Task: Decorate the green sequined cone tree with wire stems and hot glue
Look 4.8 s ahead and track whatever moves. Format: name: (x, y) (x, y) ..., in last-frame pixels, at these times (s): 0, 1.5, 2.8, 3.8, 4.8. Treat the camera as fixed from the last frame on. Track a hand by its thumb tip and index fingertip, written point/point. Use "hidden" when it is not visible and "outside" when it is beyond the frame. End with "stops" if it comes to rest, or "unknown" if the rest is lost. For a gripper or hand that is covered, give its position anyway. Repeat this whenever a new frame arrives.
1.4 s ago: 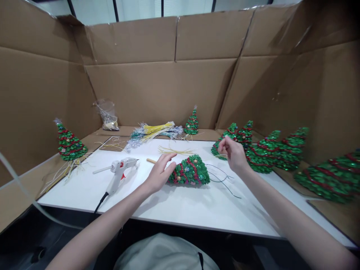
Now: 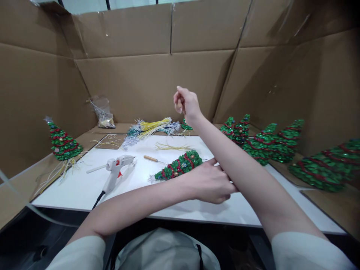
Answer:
yellow wire stem: hidden (189, 135) (179, 162) (153, 171) (123, 172)
left hand: (227, 190)/(229, 191) (172, 147)/(180, 147) (176, 164)/(174, 172) (161, 185)/(159, 188) (159, 162)/(164, 163)
right hand: (179, 79)/(177, 101) (198, 134)/(199, 135) (191, 155)/(188, 161) (195, 164)/(189, 156) (200, 174)/(190, 152)

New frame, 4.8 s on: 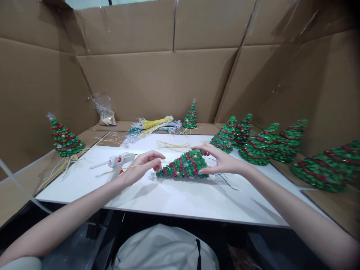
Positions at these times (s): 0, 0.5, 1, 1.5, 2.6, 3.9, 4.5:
yellow wire stem: (125, 169) (137, 170) (133, 165) (133, 170) (133, 174) (137, 172) (141, 185)
left hand: (161, 159)/(165, 161) (167, 171)/(168, 168) (166, 167)/(165, 165) (166, 170)/(166, 170) (166, 164)/(166, 163) (172, 166)/(172, 165) (168, 167)/(173, 168)
right hand: (201, 172)/(191, 150) (204, 179)/(195, 152) (205, 179)/(195, 152) (207, 185)/(197, 155) (199, 179)/(189, 152) (197, 176)/(189, 151) (198, 176)/(189, 151)

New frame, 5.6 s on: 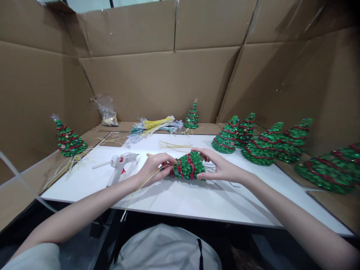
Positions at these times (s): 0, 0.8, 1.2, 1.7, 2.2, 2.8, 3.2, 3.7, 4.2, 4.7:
yellow wire stem: (144, 183) (147, 185) (148, 189) (148, 194) (150, 193) (151, 193) (150, 193) (154, 192) (150, 180) (148, 181)

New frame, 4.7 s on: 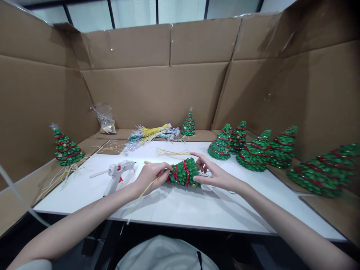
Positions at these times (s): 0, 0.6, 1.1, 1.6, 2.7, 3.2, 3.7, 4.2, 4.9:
yellow wire stem: (146, 190) (148, 179) (145, 175) (150, 176) (157, 176) (160, 173) (161, 175) stops
left hand: (167, 172)/(171, 172) (174, 175)/(167, 175) (166, 166)/(169, 169) (172, 170)/(173, 170) (168, 174)/(170, 174) (160, 172)/(164, 172) (164, 177)/(168, 175) (161, 174)/(164, 172) (165, 176)/(169, 175)
right hand: (195, 177)/(191, 154) (193, 173)/(188, 175) (186, 171)/(188, 178) (185, 166)/(185, 174) (187, 162)/(197, 173) (188, 162)/(195, 172) (188, 162)/(197, 172) (192, 165)/(201, 174) (192, 166)/(198, 175)

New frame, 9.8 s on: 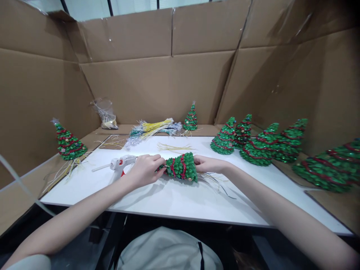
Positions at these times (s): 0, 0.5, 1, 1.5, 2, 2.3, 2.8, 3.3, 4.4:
white hot glue gun: (120, 164) (120, 164) (120, 164) (120, 164) (120, 164) (120, 164) (121, 165) (127, 171) (148, 183)
left hand: (164, 168)/(164, 167) (161, 163)/(164, 167) (160, 162)/(164, 167) (163, 169)/(165, 165) (124, 186)/(120, 192) (116, 183)/(104, 192) (127, 173)/(121, 175) (133, 177)/(135, 174) (150, 188)/(143, 192)

